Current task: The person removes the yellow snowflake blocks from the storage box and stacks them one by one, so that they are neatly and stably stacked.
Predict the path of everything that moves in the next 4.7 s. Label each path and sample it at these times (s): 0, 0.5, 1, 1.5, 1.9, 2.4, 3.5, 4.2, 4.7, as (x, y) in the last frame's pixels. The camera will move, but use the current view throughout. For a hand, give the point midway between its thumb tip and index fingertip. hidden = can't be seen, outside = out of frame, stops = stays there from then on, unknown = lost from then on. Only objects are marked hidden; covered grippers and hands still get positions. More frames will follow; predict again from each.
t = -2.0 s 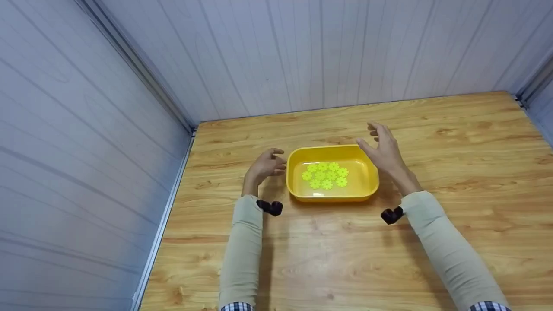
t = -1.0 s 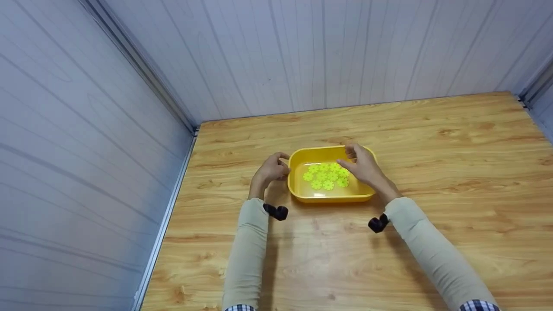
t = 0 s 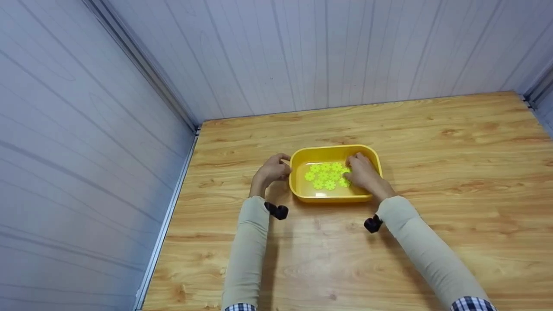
yellow snowflake block: (346, 171) (346, 171) (344, 170) (342, 172) (343, 160) (359, 151) (388, 153) (396, 163) (397, 164)
right hand: (342, 169) (343, 171) (343, 169) (340, 166) (344, 155) (361, 144) (391, 148) (398, 159) (400, 161)

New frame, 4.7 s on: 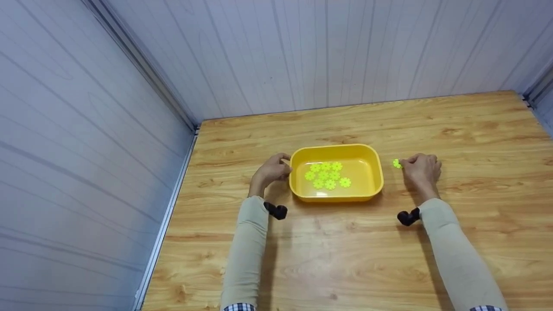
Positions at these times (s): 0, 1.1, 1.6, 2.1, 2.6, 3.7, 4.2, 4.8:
right hand: (400, 160) (386, 145) (366, 142) (349, 149) (341, 159) (343, 181) (343, 181) (339, 174)

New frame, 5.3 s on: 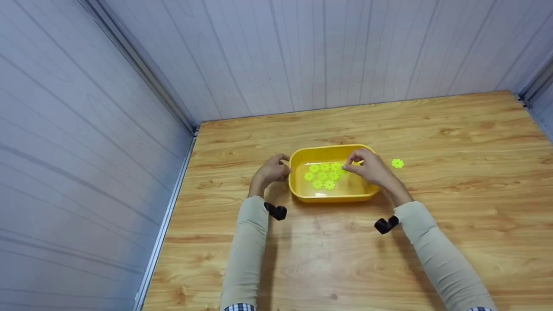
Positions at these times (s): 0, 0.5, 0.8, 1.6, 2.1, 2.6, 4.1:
yellow snowflake block: (343, 169) (353, 157) (361, 155) (380, 154) (395, 160) stops
right hand: (343, 165) (356, 154) (364, 151) (384, 151) (398, 156) stops

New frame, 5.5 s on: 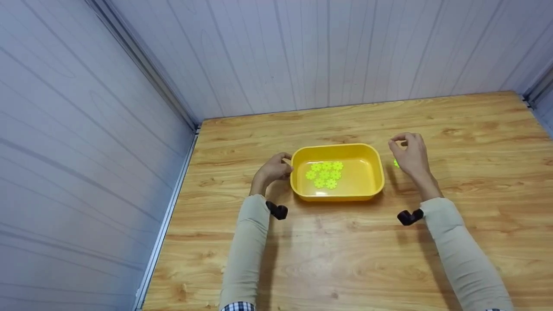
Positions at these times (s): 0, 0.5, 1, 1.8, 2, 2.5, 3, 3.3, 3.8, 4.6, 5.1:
yellow snowflake block: (331, 183) (331, 183) (331, 183) (331, 183) (331, 183) (331, 183) (331, 183) (331, 183) (330, 181) (335, 171) (338, 166)
right hand: (388, 139) (368, 140) (352, 148) (335, 162) (332, 167) (328, 177) (329, 183) (331, 182) (329, 178) (336, 167) (340, 161)

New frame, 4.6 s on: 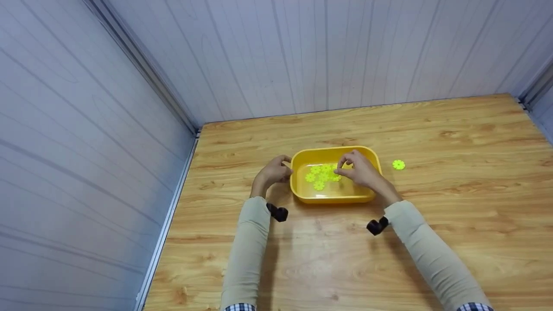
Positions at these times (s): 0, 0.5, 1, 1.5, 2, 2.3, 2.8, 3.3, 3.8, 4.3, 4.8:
yellow snowflake block: (334, 174) (338, 168) (342, 161) (356, 154) (377, 150) (389, 153) (398, 162) stops
right hand: (335, 169) (339, 164) (345, 158) (359, 151) (380, 147) (392, 150) (401, 159) (402, 161) (401, 161) (404, 156) (393, 143)

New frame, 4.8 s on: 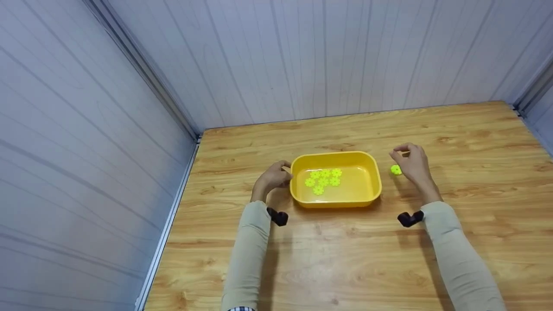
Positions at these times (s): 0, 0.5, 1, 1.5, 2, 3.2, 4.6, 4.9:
yellow snowflake block: (334, 181) (334, 181) (334, 181) (334, 181) (334, 181) (334, 185) (373, 157) (386, 161)
right hand: (391, 149) (367, 147) (344, 157) (333, 169) (332, 180) (333, 179) (377, 154) (388, 157)

